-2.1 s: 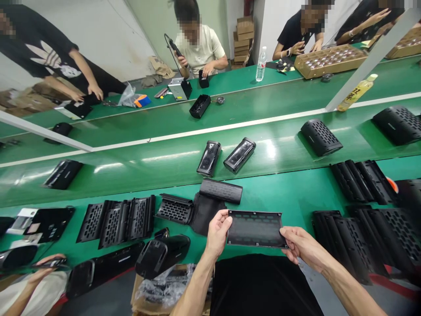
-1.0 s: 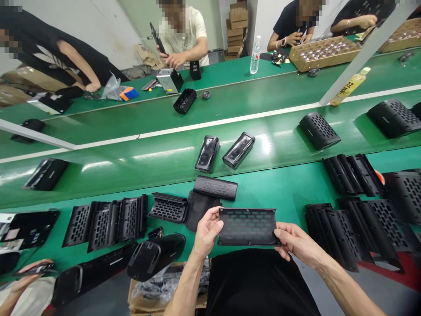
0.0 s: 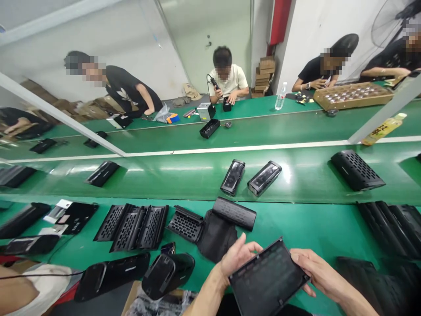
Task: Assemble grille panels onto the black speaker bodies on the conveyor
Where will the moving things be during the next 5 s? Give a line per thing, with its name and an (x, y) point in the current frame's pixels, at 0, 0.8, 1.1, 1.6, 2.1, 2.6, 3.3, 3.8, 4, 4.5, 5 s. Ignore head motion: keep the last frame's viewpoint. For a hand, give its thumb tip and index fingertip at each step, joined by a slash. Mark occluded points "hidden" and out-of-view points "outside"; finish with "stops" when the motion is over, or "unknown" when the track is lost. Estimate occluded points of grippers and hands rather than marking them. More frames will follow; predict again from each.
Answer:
black grille panel with mesh lining: (268, 281) (224, 231) (234, 243) (251, 257) (255, 254) (267, 232) (283, 248) (277, 260) (283, 270) (282, 270) (287, 278)
black speaker body: (264, 178) (274, 177) (273, 196) (268, 270) (250, 279) (255, 241) (282, 248) (278, 258) (284, 264) (284, 262) (287, 275)
left hand: (244, 233)/(261, 256) (207, 223)/(235, 223) (217, 221)/(253, 231) (232, 263)/(267, 239) (229, 276)/(262, 245) (238, 245)/(248, 215) (242, 249)/(238, 202) (258, 282)/(247, 214) (259, 272)/(248, 222) (250, 254)/(246, 221) (257, 252)/(252, 228)
right hand: (289, 254)/(293, 275) (272, 175)/(267, 183) unknown

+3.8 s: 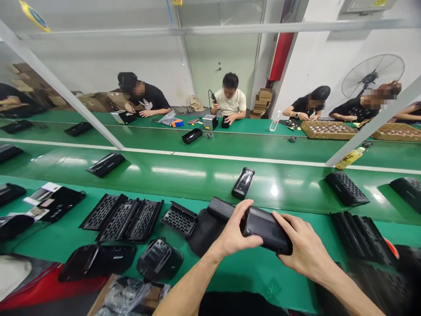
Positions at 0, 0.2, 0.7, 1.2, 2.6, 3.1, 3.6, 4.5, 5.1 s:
black grille panel with mesh lining: (264, 241) (269, 249) (268, 252) (271, 260) (297, 178) stops
black speaker body: (266, 230) (270, 237) (270, 241) (271, 256) (296, 179) stops
black perforated grille panel: hidden hidden hidden hidden (357, 290) (359, 305) (356, 305) (372, 268) (256, 265)
black perforated grille panel: hidden hidden hidden hidden hidden hidden hidden (369, 258) (277, 226)
left hand: (252, 243)/(244, 202) (252, 242)/(244, 209) (244, 233)/(241, 212) (248, 238)/(244, 222) (248, 230)/(246, 232) (251, 239)/(248, 240) (247, 241)/(244, 242) (251, 239)/(249, 241) (244, 254)/(242, 261)
right hand: (285, 249)/(274, 213) (284, 254)/(285, 216) (291, 248)/(291, 232) (293, 253)/(286, 248) (351, 274)/(360, 284) (369, 302)/(371, 311) (369, 300)/(372, 309) (385, 273)/(390, 274) (282, 223)/(280, 223)

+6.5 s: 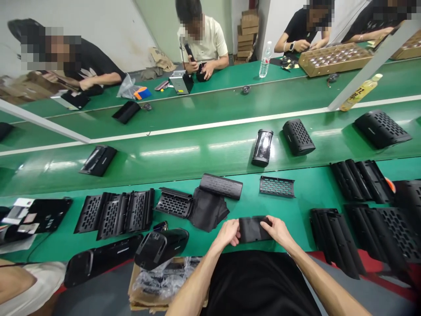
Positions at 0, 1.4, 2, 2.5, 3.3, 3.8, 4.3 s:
black speaker body: (262, 147) (262, 147) (262, 147) (262, 147) (262, 147) (262, 147) (277, 141)
black perforated grille panel: (255, 229) (257, 232) (257, 230) (257, 230) (259, 230) (256, 227) (228, 208)
black mesh fabric sheet: (254, 229) (257, 234) (257, 232) (257, 231) (259, 232) (256, 228) (228, 208)
left hand: (242, 220)/(241, 229) (235, 221)/(235, 217) (233, 220)/(234, 214) (233, 224)/(234, 211) (232, 227)/(235, 210) (233, 199)/(251, 217) (218, 191)/(251, 208)
right hand: (260, 222)/(263, 225) (278, 224)/(275, 218) (278, 221)/(274, 217) (280, 219)/(275, 214) (283, 218)/(278, 213) (273, 208)/(271, 209) (282, 140)/(285, 139)

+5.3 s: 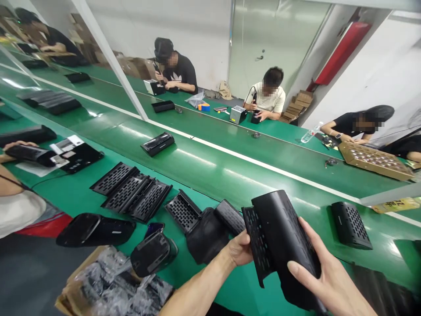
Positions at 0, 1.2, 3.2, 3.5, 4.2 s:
black speaker body: (288, 248) (289, 278) (290, 261) (286, 246) (319, 274)
black perforated grille panel: (258, 246) (267, 262) (278, 256) (283, 251) (307, 281)
left hand: (250, 239)/(269, 229) (257, 264)/(279, 245) (266, 257)/(282, 240) (265, 246)/(271, 228) (267, 267)/(275, 207)
right hand: (291, 256)/(301, 219) (294, 283)/(304, 240) (299, 284)/(306, 238) unknown

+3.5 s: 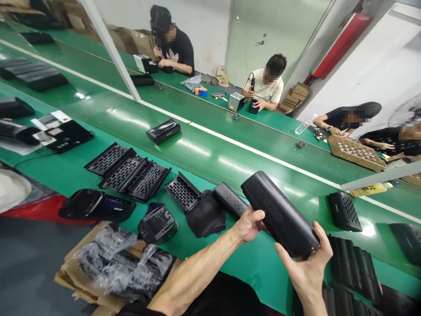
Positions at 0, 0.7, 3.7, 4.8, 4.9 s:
black speaker body: (280, 215) (295, 226) (308, 194) stops
black perforated grille panel: (275, 223) (289, 239) (311, 193) stops
left hand: (263, 214)/(267, 202) (268, 222)/(275, 180) (206, 227)/(204, 228) (275, 219)/(271, 220) (275, 219)/(275, 218)

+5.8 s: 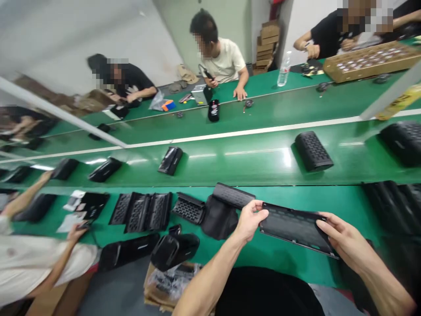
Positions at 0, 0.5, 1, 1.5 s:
black perforated grille panel: (296, 229) (269, 253) (269, 261) (267, 263)
black mesh fabric sheet: (296, 230) (268, 254) (269, 263) (267, 265)
left hand: (268, 212)/(264, 207) (240, 238)/(241, 229) (240, 242)/(239, 237) (239, 244)/(238, 237)
right hand: (315, 220)/(311, 215) (294, 243)/(291, 237) (296, 253)/(292, 241) (296, 255)/(292, 243)

